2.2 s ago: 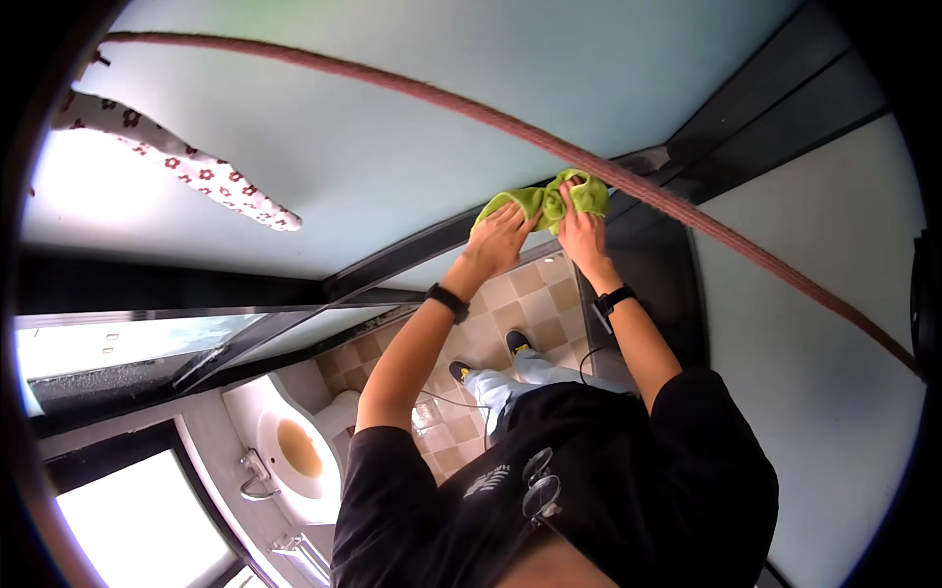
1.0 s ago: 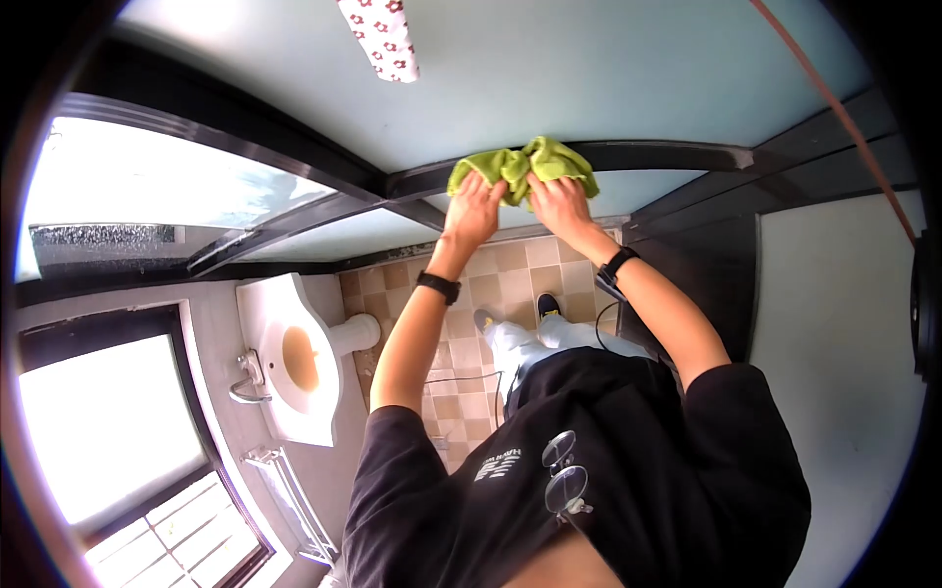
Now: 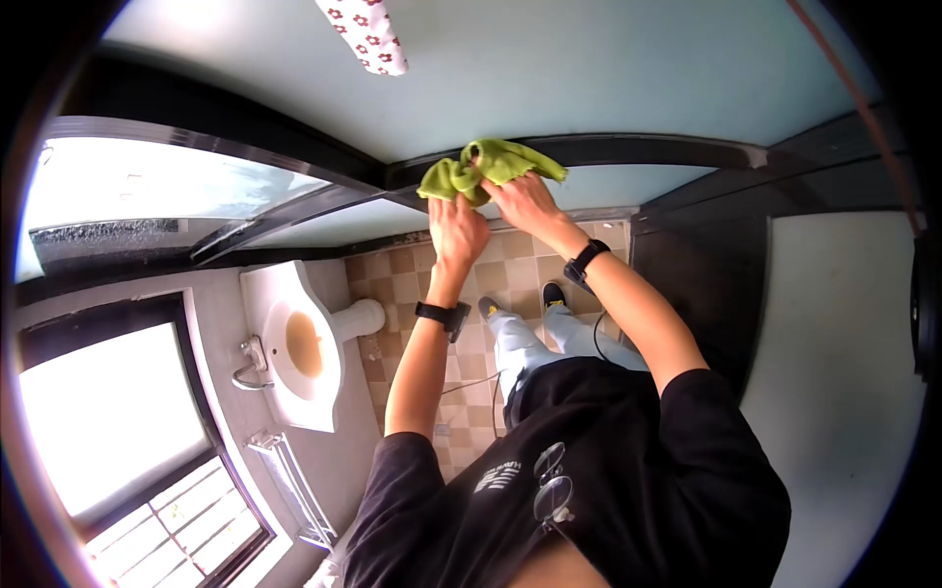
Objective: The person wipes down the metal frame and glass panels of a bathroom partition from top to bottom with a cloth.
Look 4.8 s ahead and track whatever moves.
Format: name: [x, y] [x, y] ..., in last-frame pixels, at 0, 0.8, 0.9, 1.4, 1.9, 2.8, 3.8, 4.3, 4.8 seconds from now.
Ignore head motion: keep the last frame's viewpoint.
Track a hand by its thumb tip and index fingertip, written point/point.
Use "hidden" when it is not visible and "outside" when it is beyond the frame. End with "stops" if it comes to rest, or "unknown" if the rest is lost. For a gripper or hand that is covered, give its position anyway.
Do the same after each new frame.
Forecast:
green cleaning cloth: [486, 166] [597, 159] [564, 160] [437, 171] [515, 161] [524, 165] [432, 232] [425, 251] [379, 206]
left hand: [474, 205]/[466, 170] [581, 182]/[584, 149] [549, 182]/[549, 156] [426, 190]/[407, 168] [513, 187]/[492, 155] [501, 189]/[495, 167] [391, 267]/[378, 233] [366, 259]/[360, 251] [354, 221]/[335, 195]
right hand: [496, 187]/[480, 170] [611, 179]/[608, 148] [578, 185]/[568, 155] [454, 201]/[437, 190] [523, 185]/[512, 168] [531, 190]/[517, 157] [484, 230]/[470, 197] [495, 230]/[498, 217] [420, 198]/[419, 167]

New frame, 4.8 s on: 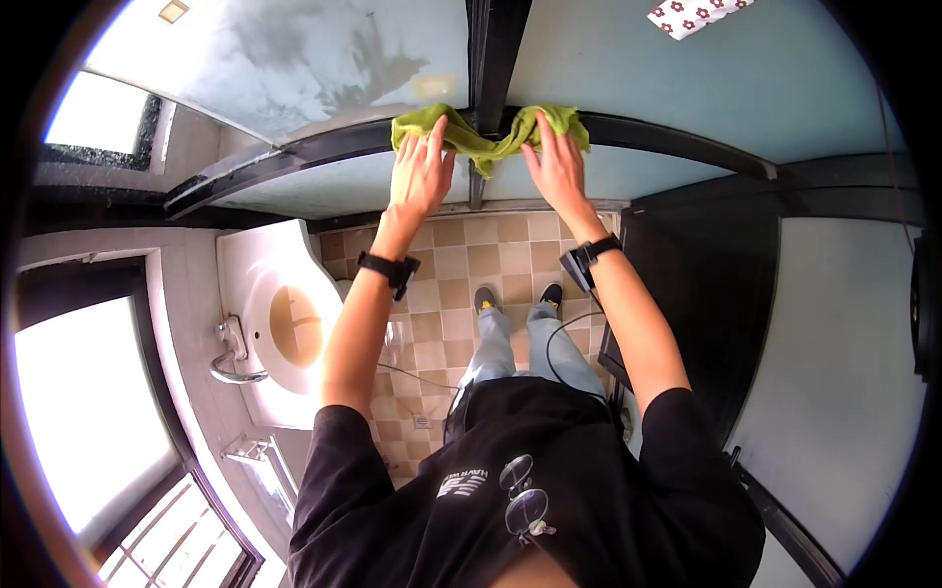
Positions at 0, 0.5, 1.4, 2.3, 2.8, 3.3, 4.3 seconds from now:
green cleaning cloth: [489, 140] [491, 138] [488, 114] hidden outside [490, 62] [517, 17]
left hand: [450, 152]/[442, 116] [475, 164]/[466, 112] [451, 144]/[445, 90] unknown
right hand: [530, 142]/[545, 111] [502, 154]/[506, 123] [510, 134]/[509, 91] unknown

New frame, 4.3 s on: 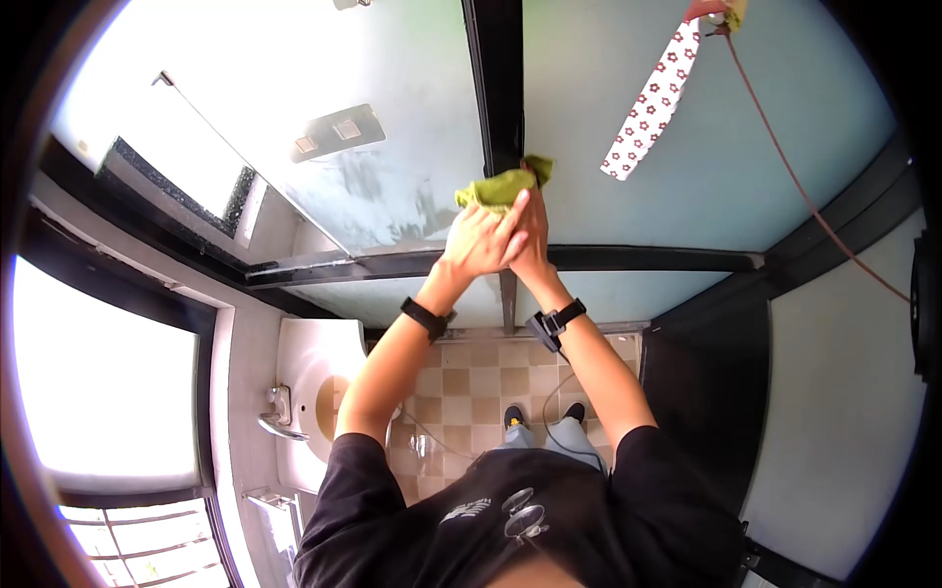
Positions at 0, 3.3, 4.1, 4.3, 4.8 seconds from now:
green cleaning cloth: [503, 185] hidden [533, 186] [514, 191] [560, 8]

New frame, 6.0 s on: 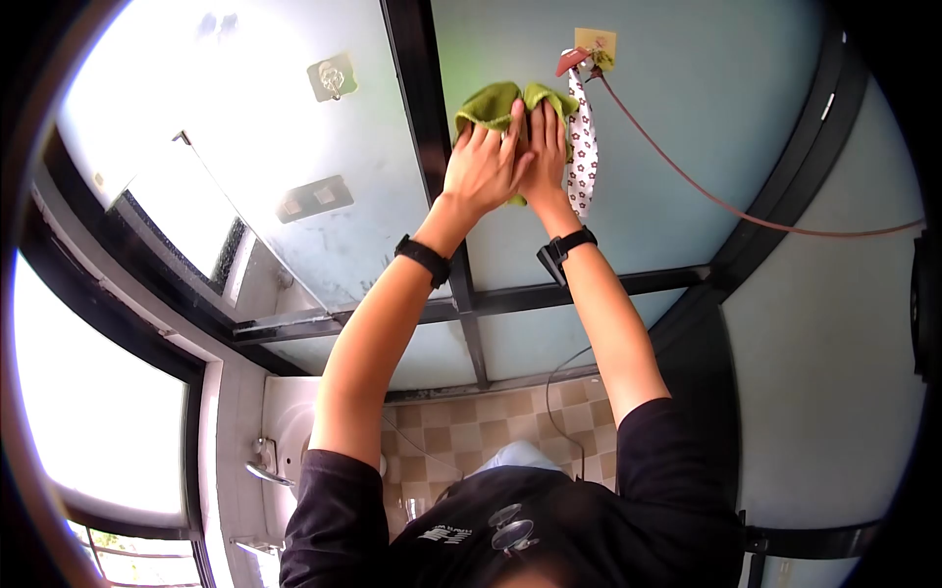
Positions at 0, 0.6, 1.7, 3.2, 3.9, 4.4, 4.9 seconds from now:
green cleaning cloth: [512, 112] [553, 116] [576, 219] [536, 269] [508, 381] [542, 355] [552, 296]
left hand: [531, 151]/[517, 96] [528, 131]/[515, 87] [544, 250]/[556, 224] [500, 298]/[513, 268] [451, 403]/[452, 394] [478, 364]/[482, 349] [520, 306]/[518, 284]
right hand: [505, 135]/[518, 97] [599, 119]/[632, 106] [597, 201]/[613, 173] [561, 263]/[562, 237] [569, 337]/[566, 329] [600, 315]/[599, 304] [575, 298]/[585, 277]

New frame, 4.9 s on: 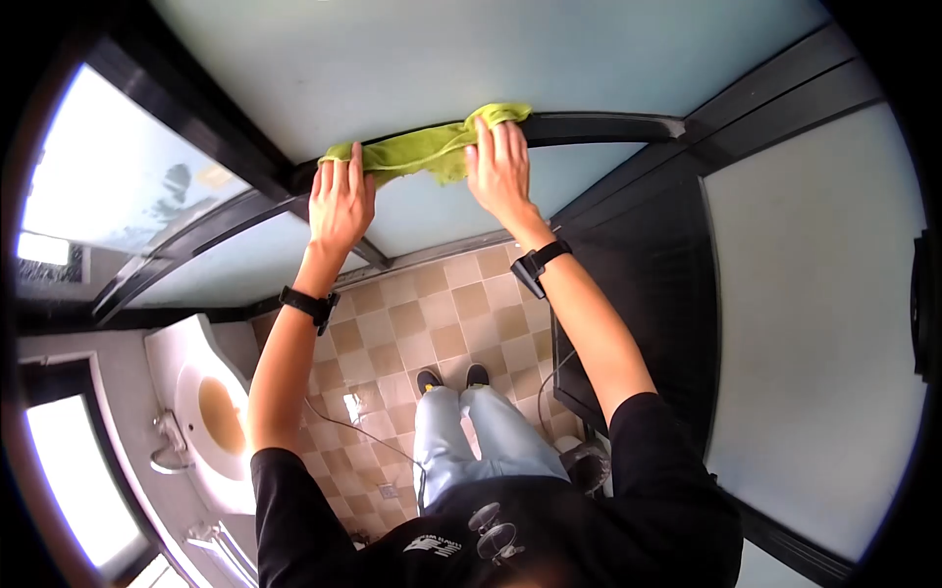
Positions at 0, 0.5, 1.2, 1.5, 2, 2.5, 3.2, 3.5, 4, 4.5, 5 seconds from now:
green cleaning cloth: [421, 148] [410, 155] [427, 180] [423, 159] [417, 163] [425, 221] [407, 170] [398, 172] [400, 193] [376, 175] [483, 151]
left hand: [366, 172]/[354, 137] [369, 167]/[361, 145] [376, 174]/[367, 171] [381, 167]/[372, 158] [365, 167]/[354, 149] [367, 219]/[367, 206] [372, 178]/[337, 174] [378, 174]/[353, 164] [389, 204]/[384, 185] [371, 178]/[347, 169] [467, 165]/[474, 145]
right hand: [467, 147]/[481, 112] [453, 149]/[470, 122] [471, 155]/[472, 146] [472, 134]/[476, 127] [474, 136]/[476, 127] [492, 171]/[491, 161] [431, 157]/[463, 143] [405, 161]/[425, 141] [405, 192]/[399, 177] [382, 177]/[374, 167] [481, 146]/[502, 127]

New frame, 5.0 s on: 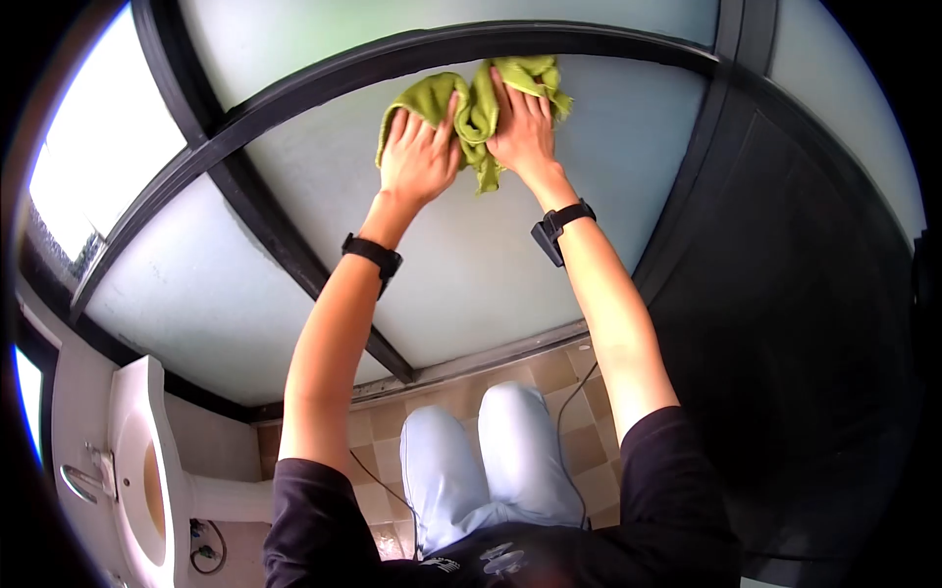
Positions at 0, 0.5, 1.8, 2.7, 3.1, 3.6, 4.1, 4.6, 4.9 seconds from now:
green cleaning cloth: [475, 112] [454, 188] [515, 103] [621, 93] [628, 116] [545, 178] [392, 208] [404, 228] [500, 146]
left hand: [458, 138]/[454, 91] [423, 208]/[424, 170] [503, 124]/[500, 82] [603, 113]/[615, 74] [611, 128]/[632, 98] [514, 187]/[521, 152] [385, 222]/[353, 192] [407, 254]/[393, 220] [483, 175]/[482, 136]
right hand: [475, 113]/[492, 69] [446, 182]/[475, 140] [513, 101]/[526, 55] [612, 86]/[639, 64] [634, 110]/[662, 98] [567, 177]/[600, 153] [393, 216]/[389, 181] [404, 237]/[392, 208] [487, 159]/[500, 132]

